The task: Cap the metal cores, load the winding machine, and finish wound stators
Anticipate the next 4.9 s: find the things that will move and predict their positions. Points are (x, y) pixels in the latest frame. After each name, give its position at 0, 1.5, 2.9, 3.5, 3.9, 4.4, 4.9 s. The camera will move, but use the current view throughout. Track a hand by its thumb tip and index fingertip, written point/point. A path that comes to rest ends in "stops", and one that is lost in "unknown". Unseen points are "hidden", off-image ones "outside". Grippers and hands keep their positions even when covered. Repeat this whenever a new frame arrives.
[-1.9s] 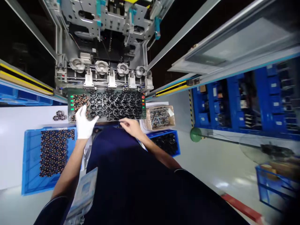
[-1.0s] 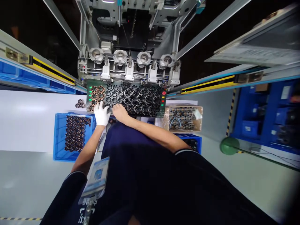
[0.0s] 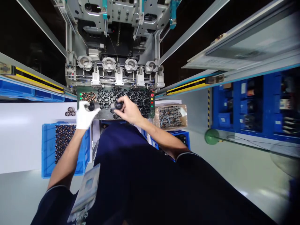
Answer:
black-capped metal stator core: (91, 107) (95, 82) (73, 59) (86, 59) (86, 59) (84, 59) (83, 60)
black-capped metal stator core: (118, 106) (120, 80) (117, 61) (110, 62) (110, 60) (109, 61) (108, 62)
left hand: (98, 109)/(89, 103) (106, 98)/(88, 76) (90, 68)/(73, 52) (91, 70)/(84, 58) (88, 70)/(84, 58) (98, 70)/(91, 65) (101, 105)/(101, 104)
right hand: (115, 110)/(116, 103) (118, 92)/(120, 70) (112, 68)/(113, 57) (111, 68)/(108, 61) (112, 68)/(107, 60) (109, 78)/(106, 63) (104, 111)/(105, 108)

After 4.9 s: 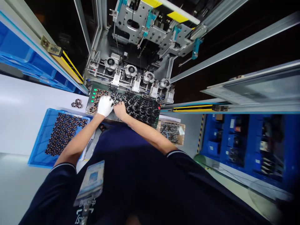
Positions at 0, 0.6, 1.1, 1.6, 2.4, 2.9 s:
black-capped metal stator core: (112, 103) (112, 100) (138, 84) (139, 76) (180, 100) (182, 110)
black-capped metal stator core: (122, 105) (129, 103) (158, 91) (162, 87) (188, 105) (186, 114)
left hand: (113, 104)/(112, 103) (115, 106)/(114, 105) (139, 90)/(138, 81) (143, 83)/(139, 71) (181, 115)/(176, 89) (182, 122)/(180, 108)
right hand: (113, 111)/(115, 108) (125, 109)/(126, 107) (156, 94)/(158, 88) (158, 92)/(164, 81) (198, 116)/(192, 101) (197, 125)/(188, 111)

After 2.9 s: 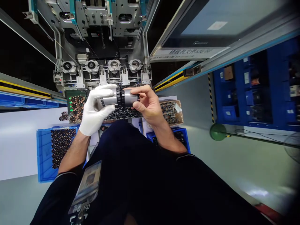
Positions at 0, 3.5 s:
black-capped metal stator core: (109, 96) (114, 65)
black-capped metal stator core: (130, 97) (134, 65)
left hand: (116, 109)/(113, 94) (74, 81)/(72, 65)
right hand: (131, 106)/(131, 93) (135, 79)/(134, 62)

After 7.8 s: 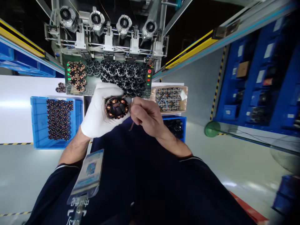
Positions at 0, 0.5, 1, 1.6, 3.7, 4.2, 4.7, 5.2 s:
copper-wound stator: (117, 108) (113, 100) (96, 99) (112, 122) hidden (149, 120) (117, 128) (70, 140)
left hand: (127, 104)/(117, 79) (122, 106)/(121, 97) (117, 99)/(108, 91) (128, 120)/(117, 110) unknown
right hand: (128, 110)/(135, 122) (133, 123)/(137, 130) (133, 125)/(136, 130) (116, 109)/(122, 112) (167, 145)/(160, 136) (164, 125)/(162, 128) (127, 129)/(133, 134) (84, 95)/(82, 91)

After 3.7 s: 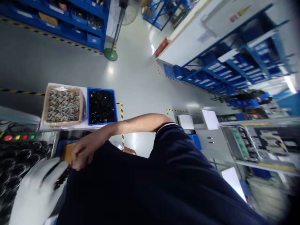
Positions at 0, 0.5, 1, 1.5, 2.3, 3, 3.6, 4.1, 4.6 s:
copper-wound stator: hidden (53, 191) outside outside outside outside outside stops
copper-wound stator: outside outside outside outside (61, 199) (72, 189) outside outside hidden
right hand: (78, 175)/(79, 168) (54, 178)/(61, 177) outside/(68, 214) outside (66, 207)/(65, 205) (75, 195)/(75, 190) outside outside outside

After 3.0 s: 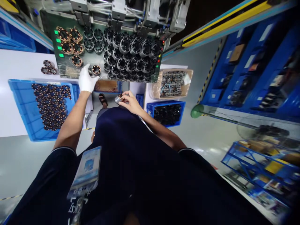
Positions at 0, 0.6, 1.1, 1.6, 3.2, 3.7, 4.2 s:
copper-wound stator: (120, 99) (116, 104) (93, 108) hidden hidden (129, 159) (116, 159)
left hand: (102, 70)/(92, 67) (131, 112)/(116, 87) (110, 113)/(110, 98) unknown
right hand: (119, 103)/(120, 101) (136, 107)/(128, 107) (139, 149)/(138, 148) (109, 139)/(123, 141) (164, 144)/(161, 137) (137, 175)/(133, 156) (117, 174)/(119, 155)

